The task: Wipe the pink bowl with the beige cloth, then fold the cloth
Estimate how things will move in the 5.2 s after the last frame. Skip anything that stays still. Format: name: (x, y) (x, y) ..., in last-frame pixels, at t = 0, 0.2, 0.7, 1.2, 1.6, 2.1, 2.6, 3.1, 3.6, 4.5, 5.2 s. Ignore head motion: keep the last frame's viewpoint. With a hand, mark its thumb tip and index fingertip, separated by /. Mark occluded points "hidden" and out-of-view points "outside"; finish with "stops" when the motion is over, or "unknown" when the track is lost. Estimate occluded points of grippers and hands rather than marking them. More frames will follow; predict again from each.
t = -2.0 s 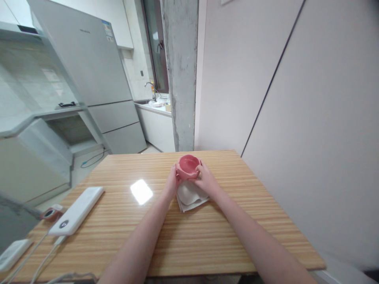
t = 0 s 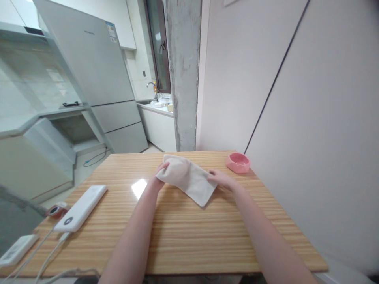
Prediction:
beige cloth: (187, 179) (188, 178) (189, 179) (189, 179) (189, 179) (190, 179) (190, 179) (184, 179) (188, 178) (192, 176) (216, 182)
left hand: (169, 164)/(173, 164) (163, 171)/(160, 172) (168, 173)/(167, 175) (168, 172)/(167, 177) (168, 173)/(167, 177) (166, 175)/(165, 176) (184, 177)/(186, 170) (163, 173)/(161, 172) (166, 176)/(167, 173) (201, 189)/(205, 185) (182, 168)/(183, 175)
right hand: (208, 179)/(206, 178) (211, 170)/(213, 162) (212, 173)/(214, 164) (212, 175)/(212, 166) (212, 174)/(211, 164) (215, 175)/(210, 169) (198, 177)/(198, 168) (201, 176)/(204, 168) (207, 175)/(209, 169) (209, 173)/(203, 169) (206, 185)/(209, 185)

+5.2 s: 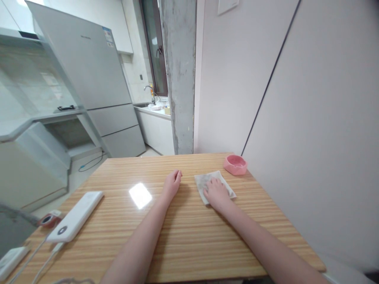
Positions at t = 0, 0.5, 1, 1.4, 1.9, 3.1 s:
beige cloth: (214, 185) (250, 191) stops
left hand: (180, 172)/(181, 179) (184, 176)/(186, 178) (186, 185)/(192, 185) stops
right hand: (205, 188)/(207, 188) (241, 191)/(238, 190) (181, 181)/(177, 177) (183, 183)/(178, 180) unknown

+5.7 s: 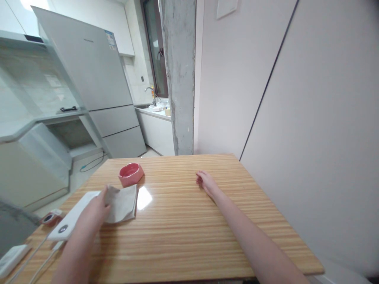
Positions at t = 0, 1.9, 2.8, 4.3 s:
pink bowl: (131, 174) hidden (190, 180) (191, 180)
beige cloth: hidden (113, 207) (113, 207) (216, 160)
right hand: (196, 173)/(198, 175) (199, 169)/(196, 167) (196, 173)/(195, 168) (206, 165)/(207, 164)

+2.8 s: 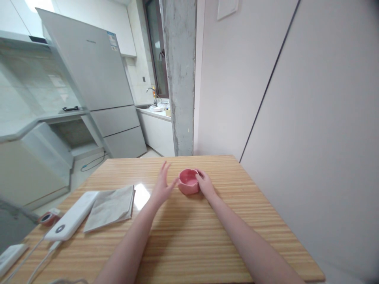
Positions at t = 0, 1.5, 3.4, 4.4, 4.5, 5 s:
pink bowl: (189, 181) (189, 182) (179, 170) stops
beige cloth: (111, 207) (215, 161) (188, 178) stops
left hand: (173, 182)/(171, 167) (181, 172)/(177, 168) stops
right hand: (195, 174)/(194, 170) (204, 166)/(206, 165) (184, 184)/(181, 182) stops

